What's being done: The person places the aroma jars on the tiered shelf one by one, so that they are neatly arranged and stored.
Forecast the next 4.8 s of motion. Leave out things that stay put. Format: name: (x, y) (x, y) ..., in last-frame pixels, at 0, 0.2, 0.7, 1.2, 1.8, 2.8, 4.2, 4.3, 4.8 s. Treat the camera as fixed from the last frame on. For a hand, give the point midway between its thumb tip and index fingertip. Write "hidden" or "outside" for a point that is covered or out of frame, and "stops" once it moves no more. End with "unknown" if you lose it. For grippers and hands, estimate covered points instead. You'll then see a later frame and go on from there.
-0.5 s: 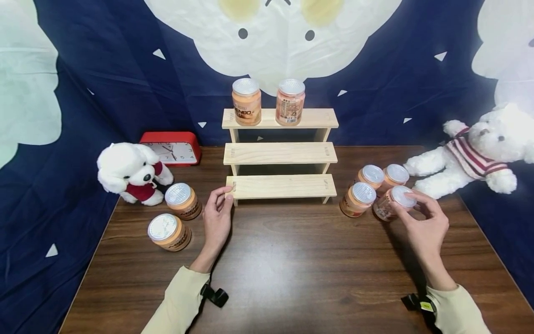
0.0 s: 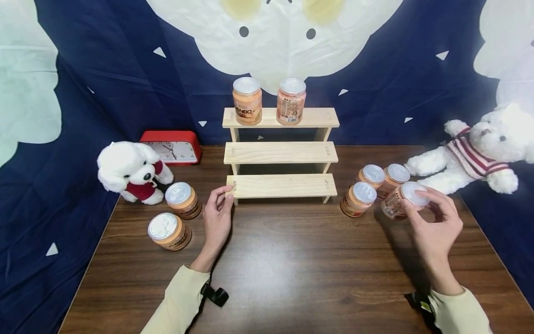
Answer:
pink aroma jar with silver lid: (404, 200) (406, 199) (403, 190) (393, 184) (379, 177) (358, 157) (343, 121) (343, 119) (337, 111)
right hand: (407, 196) (410, 194) (408, 186) (397, 180) (380, 172) (359, 148) (340, 108) (339, 106) (333, 98)

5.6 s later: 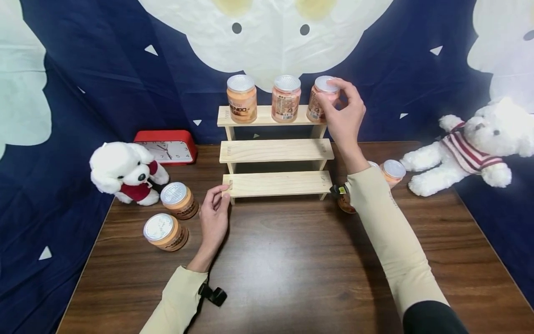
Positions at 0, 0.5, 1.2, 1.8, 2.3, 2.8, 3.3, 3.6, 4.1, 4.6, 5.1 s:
right hand: (317, 87) (315, 84) (315, 83) (326, 86) (333, 102) (339, 114) (345, 136) (350, 147) (358, 161) (364, 175) (361, 187)

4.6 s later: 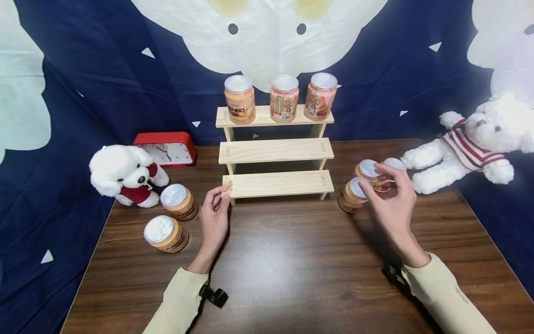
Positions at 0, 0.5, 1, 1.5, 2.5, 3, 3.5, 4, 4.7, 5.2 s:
orange aroma jar with silver lid: (353, 195) (353, 195) (353, 195) (352, 196) (353, 197) (356, 195) (357, 195) (351, 190) (329, 183) (312, 172)
right hand: (363, 174) (361, 186) (353, 190) (352, 192) (353, 191) (358, 191) (360, 191) (356, 185) (332, 174) (313, 163)

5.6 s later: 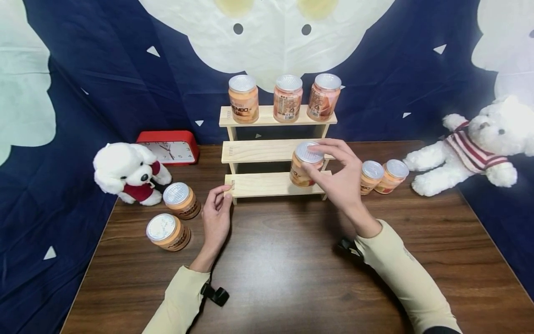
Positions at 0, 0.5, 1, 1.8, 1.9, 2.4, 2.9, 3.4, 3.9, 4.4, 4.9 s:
orange aroma jar with silver lid: (307, 164) (289, 163) (274, 155) (263, 147) (262, 146) (255, 142) (247, 139) (243, 138) stops
right hand: (299, 155) (281, 154) (265, 147) (253, 140) (252, 139) (245, 135) (236, 132) (231, 131) (233, 132) (240, 132) (254, 137)

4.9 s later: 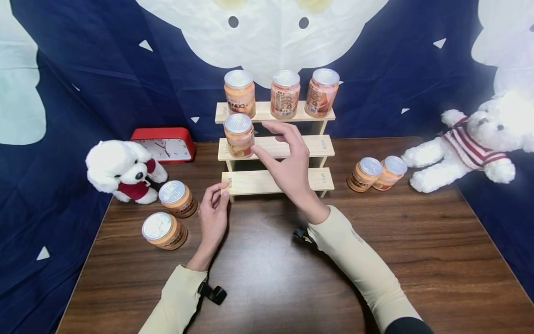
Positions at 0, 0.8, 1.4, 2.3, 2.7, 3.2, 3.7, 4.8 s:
right hand: (251, 134) (283, 136) (312, 132) (340, 143) (356, 147) (374, 157) (385, 163) (389, 165)

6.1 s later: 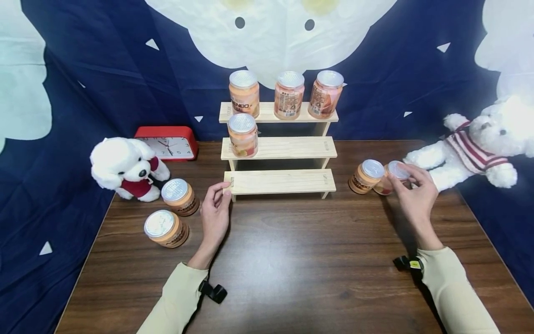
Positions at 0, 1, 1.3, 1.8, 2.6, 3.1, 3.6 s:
orange aroma jar with silver lid: (392, 178) (407, 172) (397, 175) (376, 182) (343, 173) (324, 165) (306, 154)
right hand: (391, 169) (410, 164) (400, 168) (380, 174) (343, 164) (318, 156) (299, 147)

